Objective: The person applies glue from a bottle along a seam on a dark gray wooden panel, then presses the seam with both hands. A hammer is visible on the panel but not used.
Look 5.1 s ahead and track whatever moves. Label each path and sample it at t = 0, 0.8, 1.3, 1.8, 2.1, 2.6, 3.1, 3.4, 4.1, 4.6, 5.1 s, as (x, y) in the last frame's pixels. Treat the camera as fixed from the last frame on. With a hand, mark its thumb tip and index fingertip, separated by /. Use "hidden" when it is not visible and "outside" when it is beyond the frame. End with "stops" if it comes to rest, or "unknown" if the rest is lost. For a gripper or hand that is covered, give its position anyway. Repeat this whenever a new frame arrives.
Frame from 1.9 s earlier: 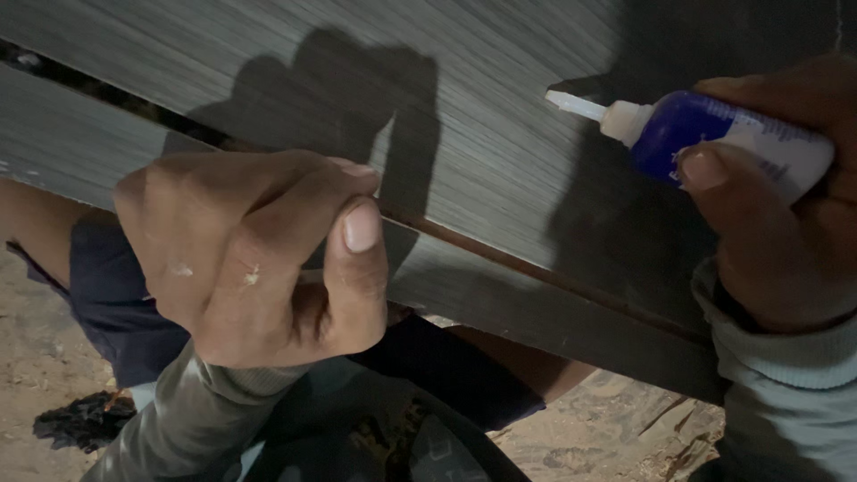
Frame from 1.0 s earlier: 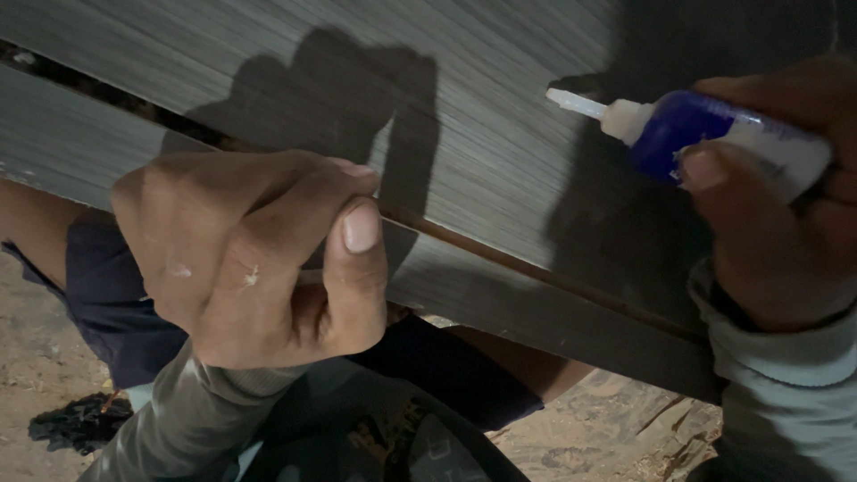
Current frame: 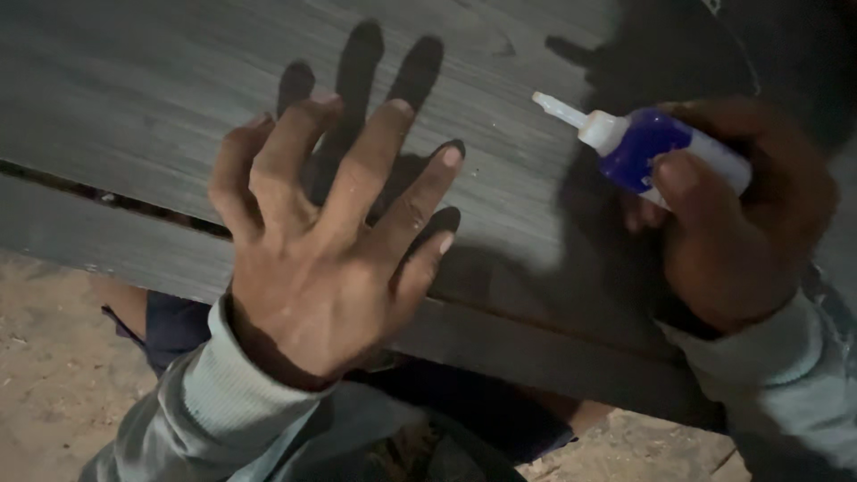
blue and white glue bottle: (653, 150) (596, 195) (595, 197) (592, 194) (590, 197) (587, 195) (588, 194) (589, 195) (593, 199) (587, 197) (619, 182)
left hand: (440, 238)/(438, 167) (439, 242)/(422, 166) (445, 251)/(433, 176) (443, 249)/(427, 171) (424, 244)/(409, 159) (408, 229)/(379, 157) (406, 230)/(377, 158) (402, 230)/(372, 159) (400, 228)/(370, 160) (400, 228)/(370, 160) (427, 241)/(412, 172)
right hand: (674, 163)/(672, 138) (599, 204)/(617, 159) (597, 203)/(613, 174) (595, 205)/(612, 172) (596, 203)/(607, 164) (595, 201)/(611, 163) (591, 196)/(608, 172) (591, 199)/(611, 167) (598, 204)/(616, 169) (594, 202)/(613, 170) (638, 190)/(642, 160)

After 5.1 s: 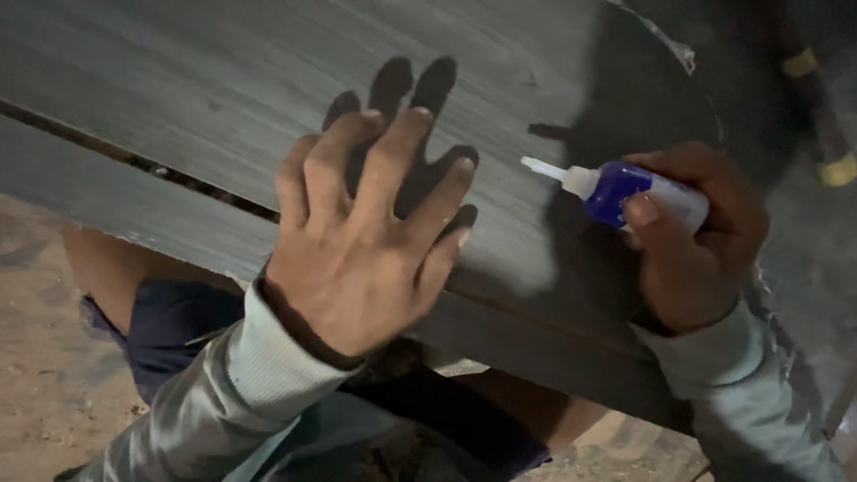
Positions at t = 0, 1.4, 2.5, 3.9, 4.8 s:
blue and white glue bottle: (627, 193) (601, 206) (666, 127) outside outside
left hand: (460, 232)/(457, 168) (460, 232)/(456, 153) (416, 226)/(411, 143) (251, 161)/(242, 48) (269, 163)/(255, 66)
right hand: (640, 201)/(642, 179) (598, 211)/(616, 191) (656, 165)/(725, 123) (605, 144)/(634, 105) (543, 212)/(598, 101)

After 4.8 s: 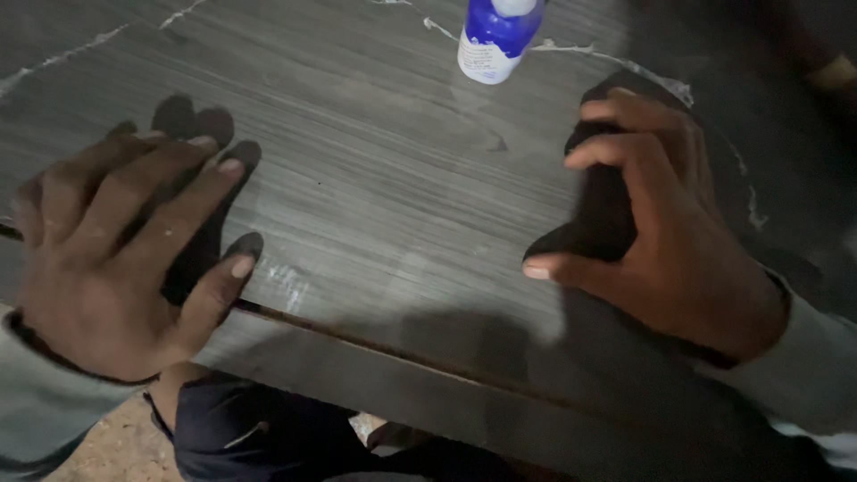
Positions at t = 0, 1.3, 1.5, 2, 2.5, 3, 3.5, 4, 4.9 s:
left hand: (247, 261)/(225, 176) (231, 261)/(204, 170) (226, 263)/(202, 175) (229, 265)/(203, 174) (229, 267)/(202, 179) (232, 257)/(213, 175) (240, 245)/(226, 173) (241, 245)/(233, 175) (237, 255)/(227, 180)
right hand: (533, 280)/(574, 160) (524, 277)/(574, 158) (527, 278)/(575, 154) (523, 278)/(574, 155) (524, 270)/(576, 156) (558, 298)/(581, 155) (545, 285)/(589, 162) (537, 280)/(598, 173) (529, 275)/(596, 177)

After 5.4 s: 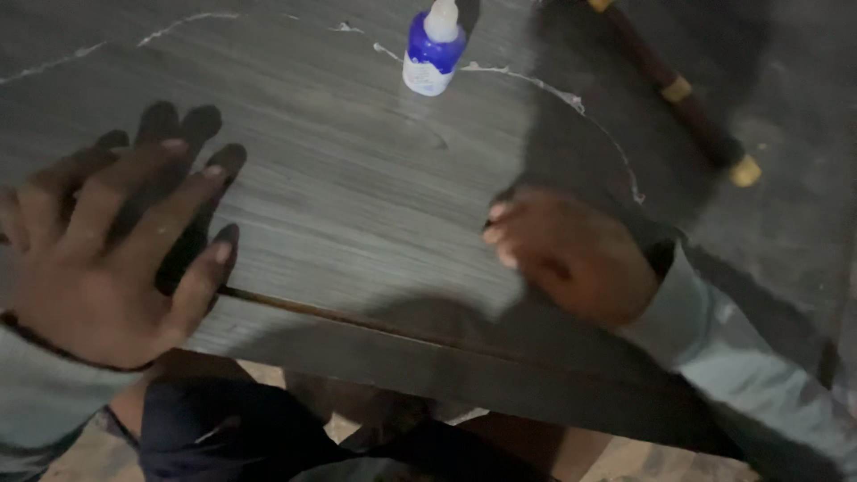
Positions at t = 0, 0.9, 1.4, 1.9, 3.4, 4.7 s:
left hand: (219, 241)/(206, 173) (232, 258)/(223, 216) (521, 375)/(510, 317) (576, 344)/(494, 297) (580, 275)/(487, 259) (583, 277)/(484, 265)
right hand: (507, 262)/(506, 249) (544, 327)/(509, 277) (515, 236)/(583, 133) (488, 248)/(555, 106) (475, 251)/(535, 98) (471, 255)/(530, 109)

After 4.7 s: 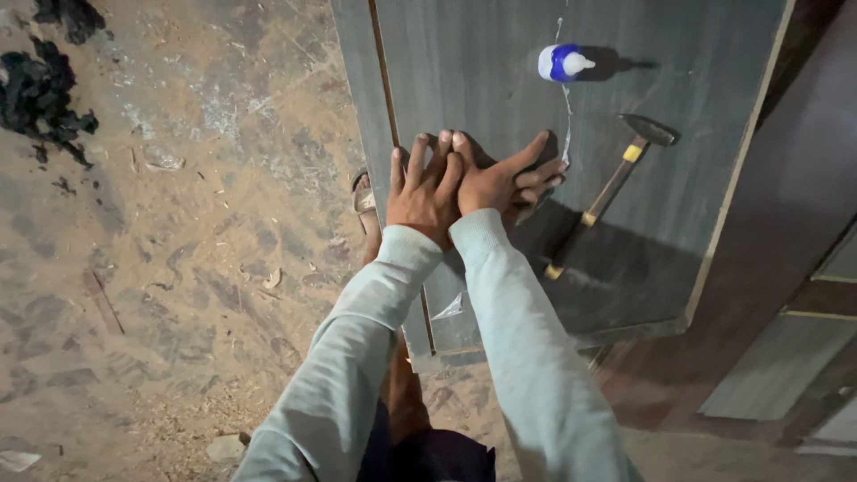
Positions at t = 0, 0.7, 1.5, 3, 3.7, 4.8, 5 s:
right hand: (455, 137)/(552, 134) (476, 135)/(563, 134) (465, 123)/(566, 116) (466, 120)/(561, 112) (468, 114)/(566, 112) (471, 100)/(569, 109) (471, 94)/(569, 106)

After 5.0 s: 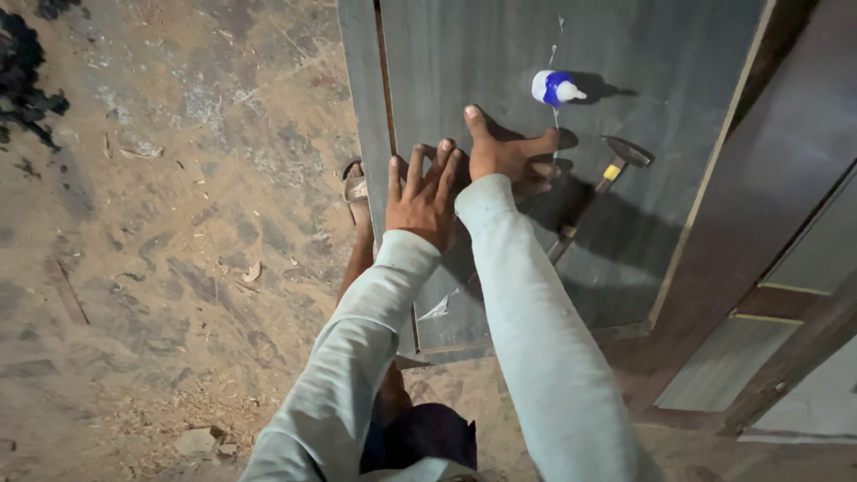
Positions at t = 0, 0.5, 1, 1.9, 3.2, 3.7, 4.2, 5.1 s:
left hand: (449, 207)/(454, 150) (445, 207)/(453, 148) (451, 215)/(455, 150) (431, 92)/outside (462, 49)/outside (461, 37)/outside (449, 74)/outside (454, 92)/outside
right hand: (468, 113)/(557, 130) (462, 103)/(560, 125) (461, 100)/(568, 121) (459, 87)/(558, 112) (464, 94)/(560, 110) (463, 93)/(555, 112) (467, 92)/(565, 115) (458, 183)/(538, 196)

